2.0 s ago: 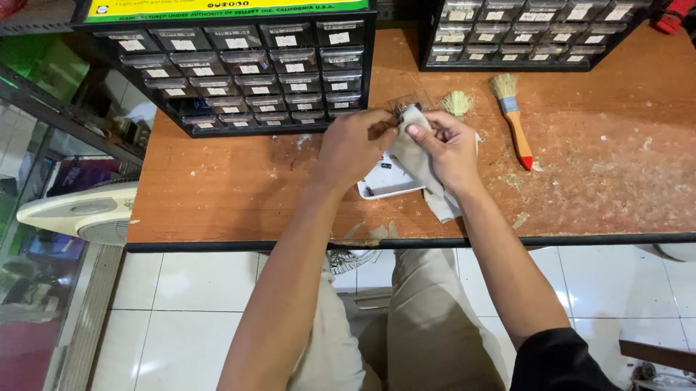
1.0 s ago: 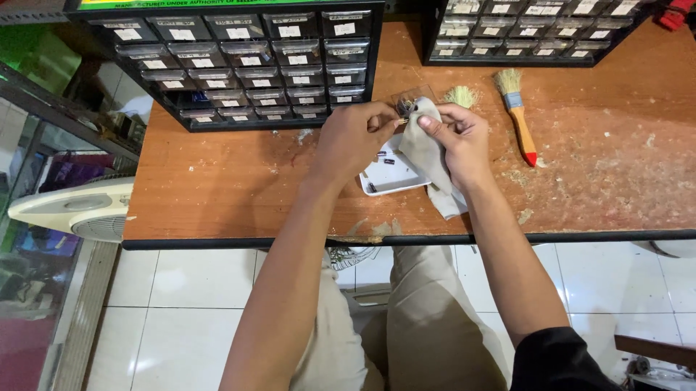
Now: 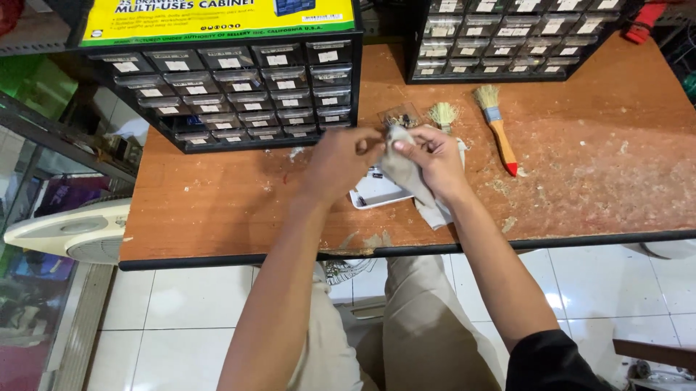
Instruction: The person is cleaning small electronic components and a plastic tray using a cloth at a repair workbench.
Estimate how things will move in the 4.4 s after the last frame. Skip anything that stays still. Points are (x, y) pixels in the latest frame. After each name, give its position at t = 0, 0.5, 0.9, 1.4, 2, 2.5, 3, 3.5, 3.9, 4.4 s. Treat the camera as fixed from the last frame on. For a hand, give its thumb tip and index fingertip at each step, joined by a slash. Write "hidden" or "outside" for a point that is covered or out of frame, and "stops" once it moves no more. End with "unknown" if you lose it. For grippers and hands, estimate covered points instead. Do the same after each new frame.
right hand: (392, 144)/(396, 135) (397, 144)/(401, 134) (392, 146)/(395, 136) (393, 142)/(396, 133) (397, 141)/(399, 131) (397, 138)/(402, 129) (399, 137)/(401, 129) (390, 145)/(396, 134) (409, 131)/(412, 123) (389, 146)/(397, 135)

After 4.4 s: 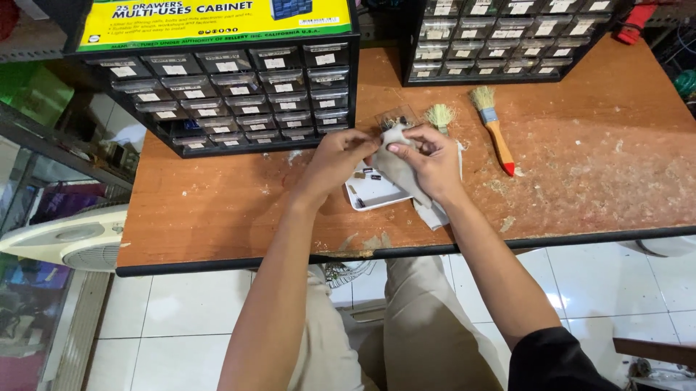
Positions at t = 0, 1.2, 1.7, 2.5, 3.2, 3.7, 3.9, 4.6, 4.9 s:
light grey cloth: (406, 174) (407, 171) (410, 170) (423, 179) (472, 152) (455, 159) (434, 155) (418, 171) (418, 174)
small gold connector: (381, 140) (379, 133) (383, 124) hidden hidden (382, 129) (375, 137) (380, 145) (383, 149)
left hand: (378, 145)/(383, 147) (375, 137)/(376, 122) (380, 126)/(383, 120) (403, 169)/(407, 175) (407, 144)/(410, 130) (375, 135)/(389, 100) (368, 136)/(377, 97) (377, 153)/(384, 128) (382, 155)/(381, 143)
right hand: (388, 147)/(396, 136) (395, 143)/(400, 131) (397, 141)/(405, 135) (404, 153)/(405, 138) (511, 110)/(517, 104) (466, 116)/(472, 105) (425, 113)/(429, 97) (385, 148)/(389, 131) (390, 155)/(393, 140)

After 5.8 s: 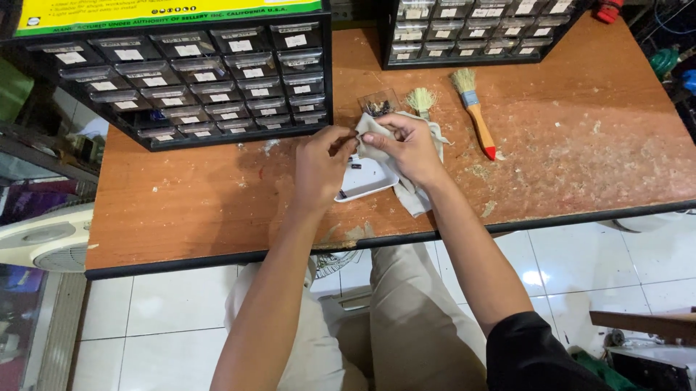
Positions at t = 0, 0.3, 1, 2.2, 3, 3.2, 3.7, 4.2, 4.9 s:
left hand: (355, 138)/(357, 132) (355, 129)/(355, 120) (358, 135)/(354, 123) (357, 138)/(348, 125) (343, 133)/(344, 126) (352, 139)/(348, 118) (348, 138)/(342, 120) (353, 145)/(347, 131) (353, 140)/(348, 127)

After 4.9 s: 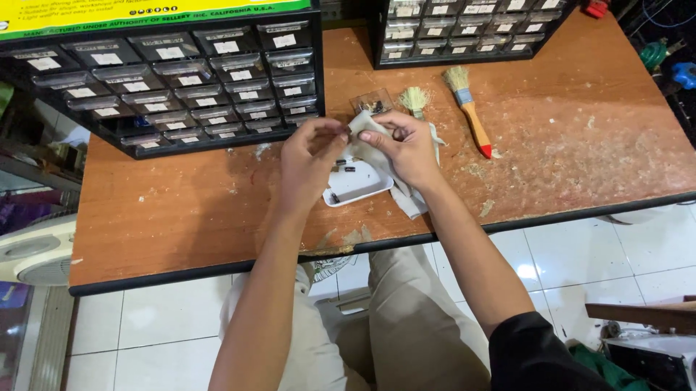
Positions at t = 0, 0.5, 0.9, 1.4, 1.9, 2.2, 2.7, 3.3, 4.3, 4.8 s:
light grey cloth: (386, 163) (384, 163) (400, 147) (426, 128) (418, 132) (415, 133) stops
white plastic tray: (357, 178) (357, 178) (357, 178) (370, 169) (360, 162) (360, 161) (360, 161) (360, 161) (363, 156) (366, 165)
left hand: (348, 144)/(343, 130) (349, 144)/(347, 129) (341, 136)/(343, 125) (366, 124)/(375, 113) (352, 180)/(353, 162) (350, 182)/(349, 177) (354, 160)/(358, 152) (346, 174)/(348, 171) (357, 172)/(354, 166) (362, 183)/(360, 173)
right hand: (360, 134)/(362, 123) (359, 137)/(361, 125) (395, 101)/(398, 99) (454, 81)/(455, 82) (442, 84)/(443, 84) (437, 85)/(439, 84) (438, 87)/(439, 84) (435, 87)/(439, 83) (425, 86)/(428, 85) (423, 86)/(425, 85)

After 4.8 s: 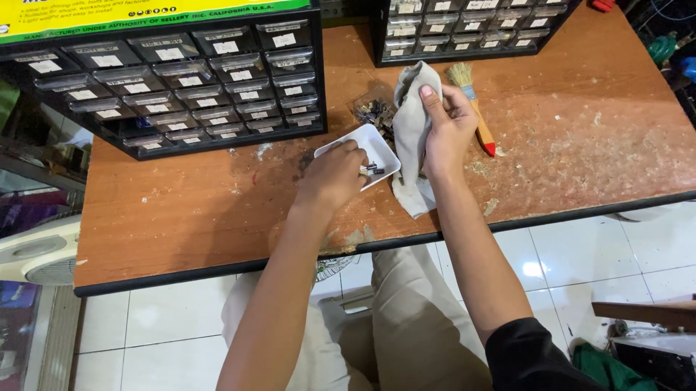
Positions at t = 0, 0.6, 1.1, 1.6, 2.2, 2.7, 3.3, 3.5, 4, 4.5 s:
light grey cloth: (411, 135) (410, 135) (393, 156) (392, 160) (394, 157) (393, 159) (397, 165) (393, 160) stops
bunch of small dark connectors: (374, 169) (367, 165) (345, 142) (356, 146) (352, 142) (358, 144) (363, 135) (365, 129) (364, 120) (361, 116)
left hand: (362, 183)/(361, 173) (364, 175)/(357, 173) (357, 153)/(353, 149) (363, 155)/(364, 145) (339, 144)/(346, 127) (363, 146)/(366, 143) (357, 139)/(363, 141) (355, 135)/(361, 139) (352, 135)/(358, 134) (354, 135)/(360, 134)
right hand: (424, 85)/(426, 83) (422, 86)/(425, 85) (365, 138)/(368, 116) (364, 145)/(367, 130) (368, 131)/(371, 116) (365, 132)/(372, 115) (362, 132)/(363, 124) stops

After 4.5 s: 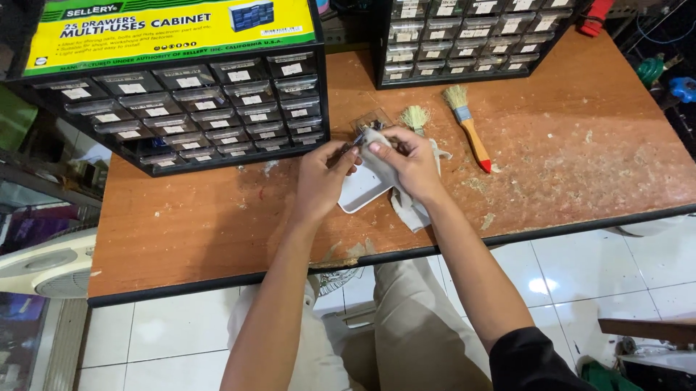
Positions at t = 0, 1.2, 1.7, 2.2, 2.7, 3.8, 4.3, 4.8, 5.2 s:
light grey cloth: (389, 175) (392, 179) (393, 178) (392, 181) (396, 189) (398, 169) (390, 171) (393, 186) (390, 180)
bunch of small dark connectors: (357, 144) (355, 145) (354, 142) (356, 145) (353, 150) (345, 149) (347, 155) stops
left hand: (355, 153)/(360, 152) (355, 154)/(359, 153) (351, 153)/(356, 153) (353, 156)/(357, 154) (351, 156)/(359, 158) (348, 156)/(353, 158) (345, 164)/(351, 163) (348, 173)/(357, 168) (347, 159)/(356, 162)
right hand: (365, 148)/(365, 140) (364, 151)/(366, 143) (371, 146)/(374, 137) (367, 151)/(367, 142) (356, 160)/(359, 152) (383, 131)/(382, 123) (374, 143)/(368, 138) (359, 160)/(356, 153) (368, 150)/(366, 142)

